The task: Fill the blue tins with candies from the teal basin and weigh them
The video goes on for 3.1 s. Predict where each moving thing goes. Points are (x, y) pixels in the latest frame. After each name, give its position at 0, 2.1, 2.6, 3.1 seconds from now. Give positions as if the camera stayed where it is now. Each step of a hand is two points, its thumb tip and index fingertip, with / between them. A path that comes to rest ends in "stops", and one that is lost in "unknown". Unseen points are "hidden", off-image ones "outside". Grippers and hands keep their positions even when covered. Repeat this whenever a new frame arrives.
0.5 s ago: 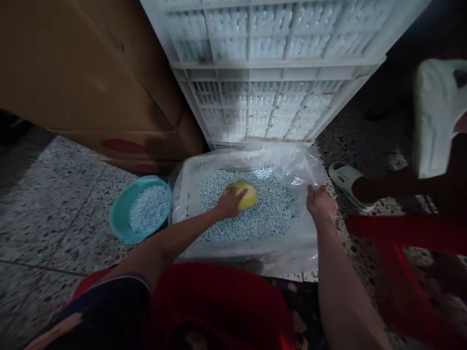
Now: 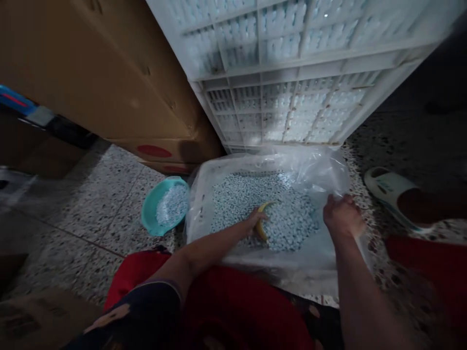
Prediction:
yellow plastic scoop bowl: (266, 221) (137, 193) (278, 193) (268, 228)
left hand: (271, 221)/(268, 213) (147, 210)/(127, 198) (276, 211)/(277, 187) (272, 224)/(275, 216)
right hand: (331, 196)/(343, 201) (330, 200)/(354, 204) (330, 196)/(346, 199) (328, 195)/(344, 198)

